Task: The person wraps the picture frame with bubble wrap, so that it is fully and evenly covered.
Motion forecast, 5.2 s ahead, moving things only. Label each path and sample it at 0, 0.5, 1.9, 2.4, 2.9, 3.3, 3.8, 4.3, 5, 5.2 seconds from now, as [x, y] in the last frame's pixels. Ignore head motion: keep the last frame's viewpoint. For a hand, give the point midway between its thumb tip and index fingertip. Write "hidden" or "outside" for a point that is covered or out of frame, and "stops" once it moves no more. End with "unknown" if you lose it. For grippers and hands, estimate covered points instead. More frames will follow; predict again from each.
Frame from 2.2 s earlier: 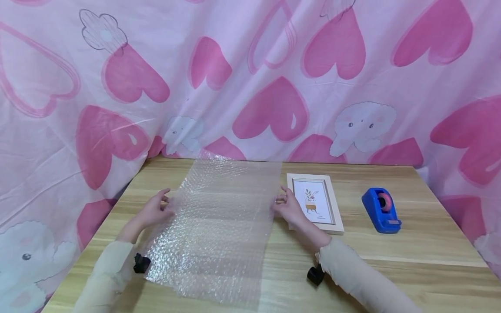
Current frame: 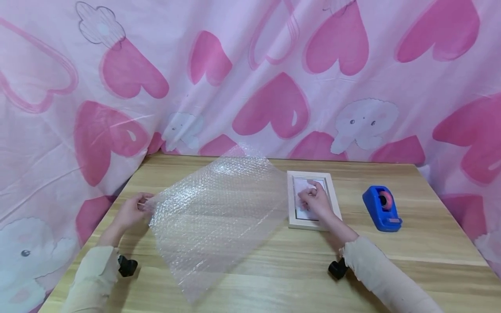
light wooden picture frame: [312, 200] [312, 200] [312, 200] [312, 200] [312, 200] [313, 200] [314, 200] [319, 205] [323, 208] [325, 209]
left hand: [151, 204] [147, 205] [282, 206] [302, 226] [301, 228] [300, 220] [297, 218] [304, 223] [305, 226] [307, 227]
right hand: [305, 189] [302, 191] [338, 188] [337, 192] [335, 192] [334, 192] [335, 197] [339, 199] [345, 203] [348, 206]

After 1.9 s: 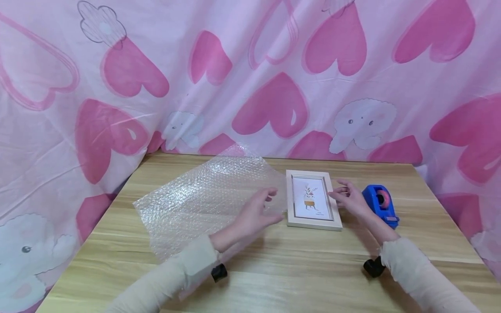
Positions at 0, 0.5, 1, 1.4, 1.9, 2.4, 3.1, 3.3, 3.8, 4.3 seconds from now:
light wooden picture frame: [312, 198] [312, 198] [312, 198] [311, 198] [312, 199] [317, 203] [322, 207] [323, 207] [330, 209] [340, 206]
left hand: [281, 204] [300, 223] [300, 226] [299, 218] [296, 216] [302, 222] [304, 224] [306, 225] [309, 225] [319, 225]
right hand: [336, 187] [335, 191] [333, 191] [333, 191] [333, 195] [337, 198] [343, 202] [346, 204] [354, 206] [366, 204]

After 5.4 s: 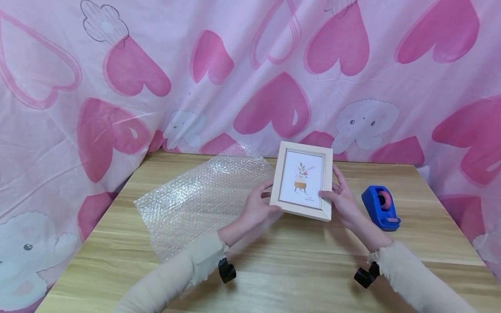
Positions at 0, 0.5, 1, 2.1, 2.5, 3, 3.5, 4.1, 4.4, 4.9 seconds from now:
light wooden picture frame: [302, 179] [275, 177] [244, 183] [223, 197] stops
left hand: [279, 196] [251, 192] [218, 197] [198, 209] [198, 211] [199, 213] [197, 215] stops
right hand: [327, 177] [301, 176] [269, 182] [245, 197] [244, 199] [245, 202] stops

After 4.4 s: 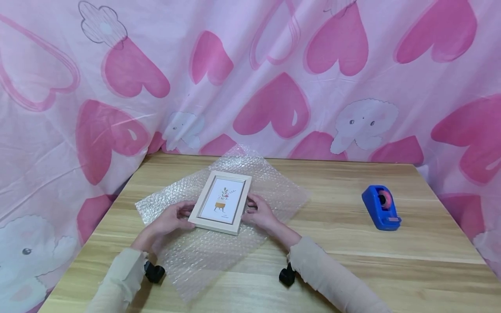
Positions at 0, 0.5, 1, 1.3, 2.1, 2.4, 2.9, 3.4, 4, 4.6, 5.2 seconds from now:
clear bubble wrap sheet: [222, 210] [222, 210] [222, 210] [222, 210] [222, 210] [222, 210] [222, 210] [223, 210] [225, 202] [226, 198] [226, 198]
left hand: [195, 216] [195, 216] [196, 216] [196, 216] [197, 215] [199, 214] [202, 214] [203, 214] [195, 207] [192, 202] [199, 203]
right hand: [244, 207] [245, 206] [246, 206] [247, 206] [231, 228] [222, 248] [219, 265] [219, 258] [229, 232] [239, 215] [242, 211]

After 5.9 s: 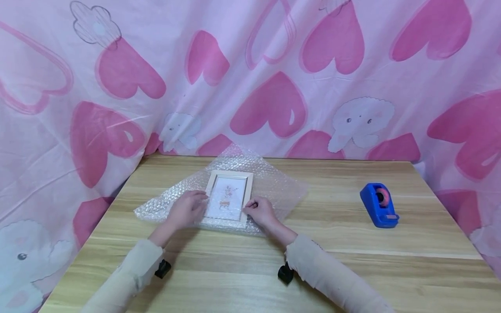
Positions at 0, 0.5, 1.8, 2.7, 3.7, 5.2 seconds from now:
left hand: [206, 202] [208, 204] [212, 213] [211, 213] [222, 210] [150, 217]
right hand: [244, 211] [248, 204] [259, 164] [242, 168] [239, 203] [235, 208]

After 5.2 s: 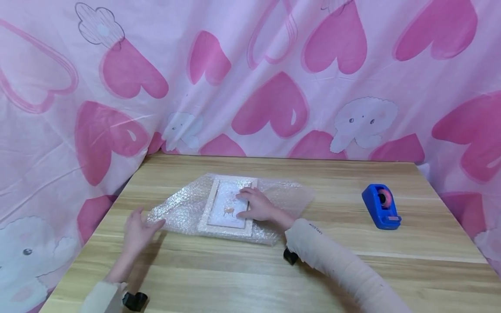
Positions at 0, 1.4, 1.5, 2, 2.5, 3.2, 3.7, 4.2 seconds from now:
clear bubble wrap sheet: [231, 206] [241, 208] stops
left hand: [151, 215] [209, 208] [213, 210] [224, 223] [227, 228] [219, 204] [220, 209] [221, 210]
right hand: [236, 207] [236, 207] [236, 207] [236, 207] [238, 203] [236, 209] [236, 208] [246, 189]

